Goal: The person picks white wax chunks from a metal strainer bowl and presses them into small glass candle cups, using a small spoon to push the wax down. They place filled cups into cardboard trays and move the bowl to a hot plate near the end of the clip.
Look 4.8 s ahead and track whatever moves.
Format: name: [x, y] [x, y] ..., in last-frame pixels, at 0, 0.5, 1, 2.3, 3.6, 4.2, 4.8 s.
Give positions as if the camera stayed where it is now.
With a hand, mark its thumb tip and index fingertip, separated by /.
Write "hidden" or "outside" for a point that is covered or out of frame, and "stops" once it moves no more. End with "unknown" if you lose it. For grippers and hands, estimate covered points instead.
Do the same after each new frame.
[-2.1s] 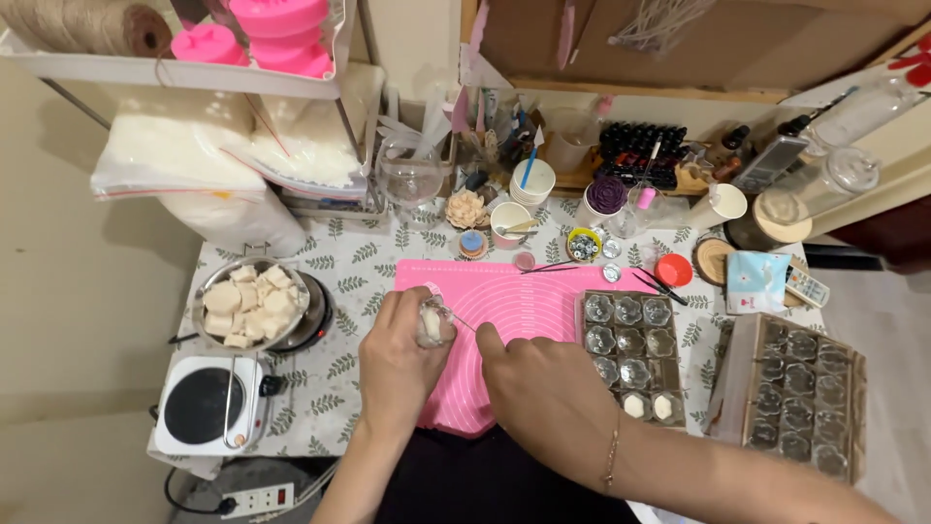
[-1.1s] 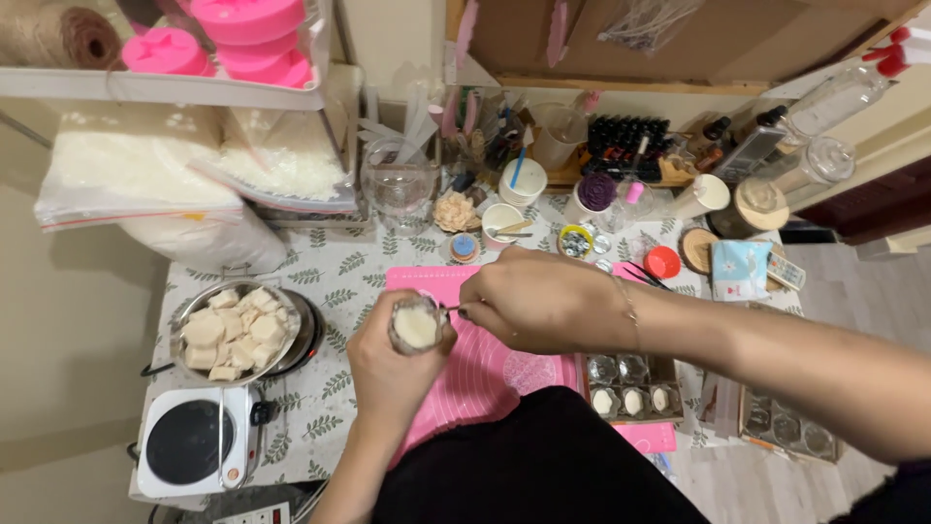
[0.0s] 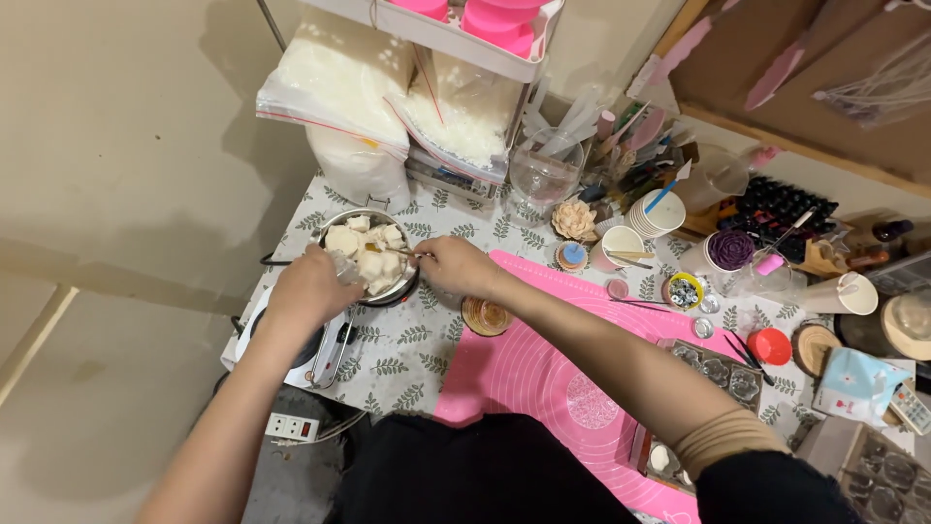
small faceted glass cup: [340, 269] [315, 274] [342, 269] [348, 278] [321, 306] [334, 291] [333, 295]
small gold metal spoon: [399, 252] [394, 249] [372, 256] hidden [410, 259] [375, 276] [391, 270]
left hand: [359, 290]/[315, 265] [338, 284]/[307, 247] [359, 269]/[328, 248] [344, 288]/[342, 245] [333, 312]/[300, 277] [341, 303]/[321, 263] [348, 304]/[322, 274]
right hand: [420, 263]/[410, 264] [434, 283]/[410, 245] [409, 284]/[389, 253] [406, 263]/[375, 235] [449, 290]/[421, 253] [403, 288]/[390, 274] [408, 291]/[397, 270]

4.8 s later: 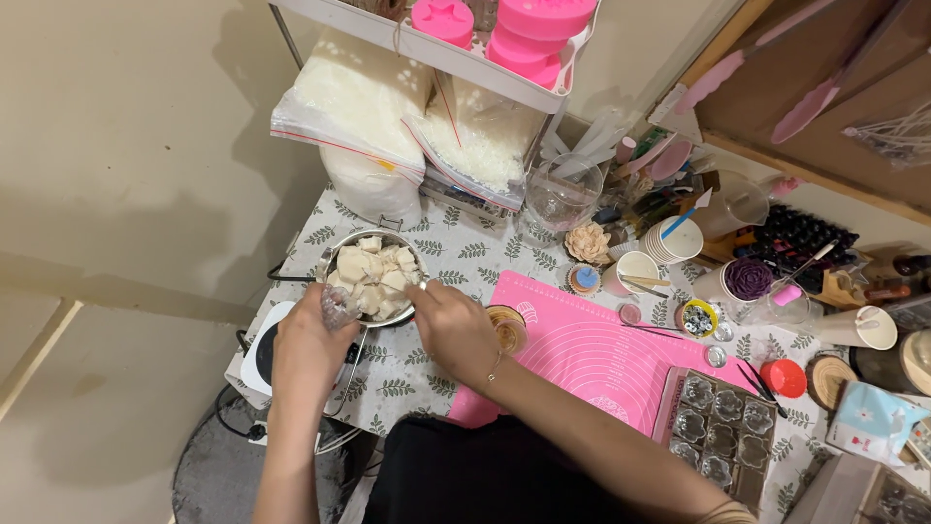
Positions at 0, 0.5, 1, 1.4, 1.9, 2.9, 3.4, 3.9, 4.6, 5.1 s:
small faceted glass cup: [337, 306] [323, 307] [582, 385] [735, 470] [718, 461] stops
small faceted glass cup: hidden hidden hidden hidden hidden hidden outside [619, 417] [366, 297] [335, 263]
small gold metal spoon: [400, 291] [415, 297] [666, 396] outside outside [767, 509] [766, 482] [603, 362] [411, 312] [366, 255]
left hand: [354, 324]/[329, 293] [359, 317]/[319, 289] [616, 420]/[627, 371] [767, 513]/[790, 477] [722, 500]/[724, 453] [686, 509]/[689, 441] outside/[726, 447] [599, 423]/[586, 370] [398, 296]/[377, 265] [360, 262]/[341, 237]
right hand: [417, 313]/[406, 291] [439, 317]/[431, 300] [668, 442]/[669, 427] outside outside outside [767, 522]/[763, 499] [609, 397]/[594, 385] [440, 371]/[440, 344] [399, 289]/[401, 287]

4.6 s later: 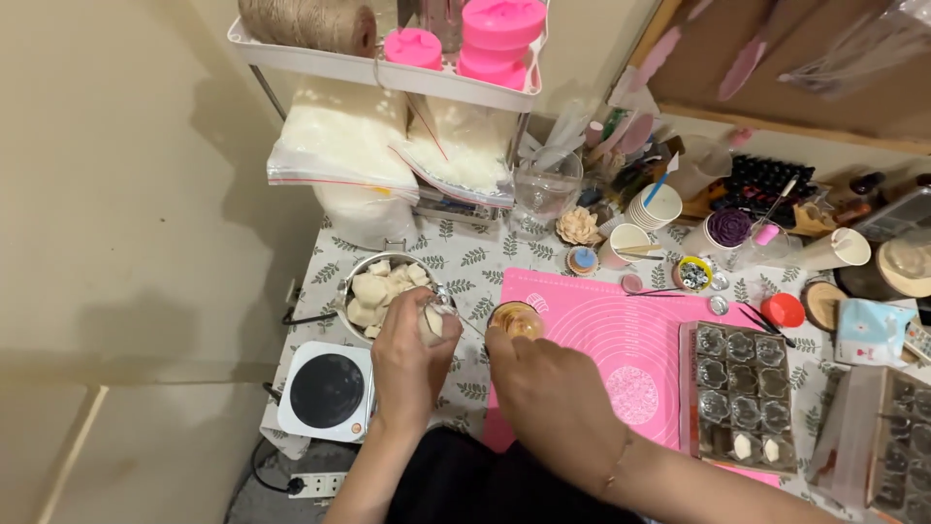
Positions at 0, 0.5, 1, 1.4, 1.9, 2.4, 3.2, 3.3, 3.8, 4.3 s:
small faceted glass cup: [435, 319] [395, 300] [378, 301] [371, 297] [361, 295] [367, 278] [381, 286] [380, 292] [371, 289] [361, 280]
small gold metal spoon: [471, 326] [416, 284] [400, 278] [394, 281] [387, 284] [391, 280] [398, 273] [398, 275] hidden hidden
left hand: [452, 315]/[429, 291] [407, 293]/[384, 273] [395, 293]/[375, 278] [393, 296]/[375, 284] [389, 297]/[373, 286] [392, 283]/[365, 265] [401, 287]/[377, 268] [402, 288]/[380, 268] [397, 292]/[372, 269] [378, 295]/[351, 251]
right hand: [510, 374]/[505, 349] [453, 309]/[453, 306] [415, 277]/[428, 287] [411, 284]/[421, 289] [406, 287]/[412, 292] [423, 308]/[420, 296] [437, 300]/[438, 293] [430, 285]/[436, 284] [424, 298]/[421, 288] [424, 312]/[426, 301]

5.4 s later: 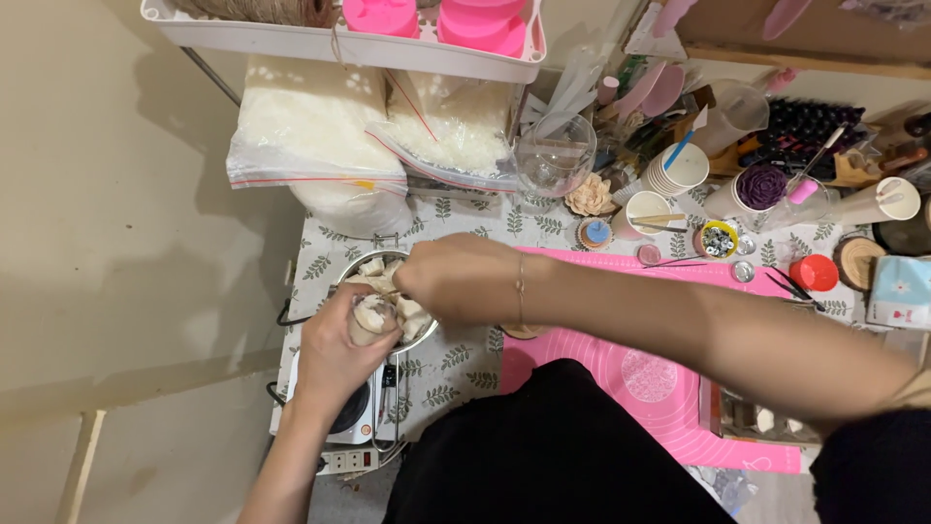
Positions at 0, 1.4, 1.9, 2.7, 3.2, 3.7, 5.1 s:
small faceted glass cup: [374, 317] [360, 289] [365, 308] [348, 320] [336, 319] [342, 309] [357, 314]
small gold metal spoon: [394, 295] hidden hidden [374, 311] [380, 309] hidden [383, 300]
left hand: [400, 324]/[371, 291] [389, 290]/[353, 265] [381, 310]/[357, 285] [373, 314]/[346, 298] [362, 318]/[330, 288] [363, 311]/[336, 293] [376, 307]/[351, 287]
right hand: [443, 311]/[440, 301] [438, 328]/[437, 308] [416, 326]/[421, 327] [395, 307]/[404, 324] [398, 319]/[401, 317] [407, 319]/[417, 317] [395, 297]/[426, 302]

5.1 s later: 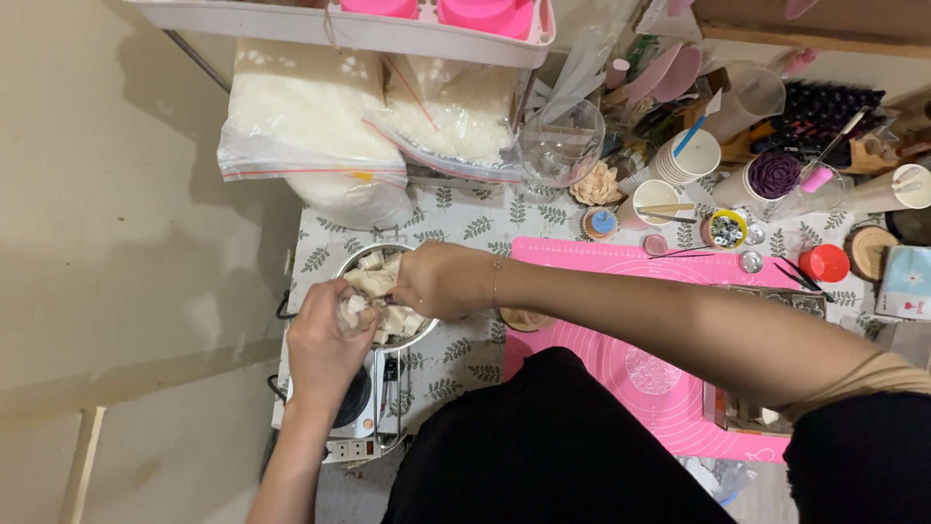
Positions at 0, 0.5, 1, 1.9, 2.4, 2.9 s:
small faceted glass cup: [355, 313] [356, 298] [359, 301] [359, 292] [360, 296] [371, 294]
small gold metal spoon: [381, 298] [391, 295] [394, 304] [402, 299] [400, 291] [406, 297]
left hand: [375, 305]/[348, 284] [383, 304]/[355, 278] [388, 304]/[358, 278] stops
right hand: [394, 295]/[426, 299] [405, 301]/[436, 305] [409, 313]/[439, 319] [414, 320]/[444, 319] [425, 302]/[445, 303] [426, 307]/[448, 315]

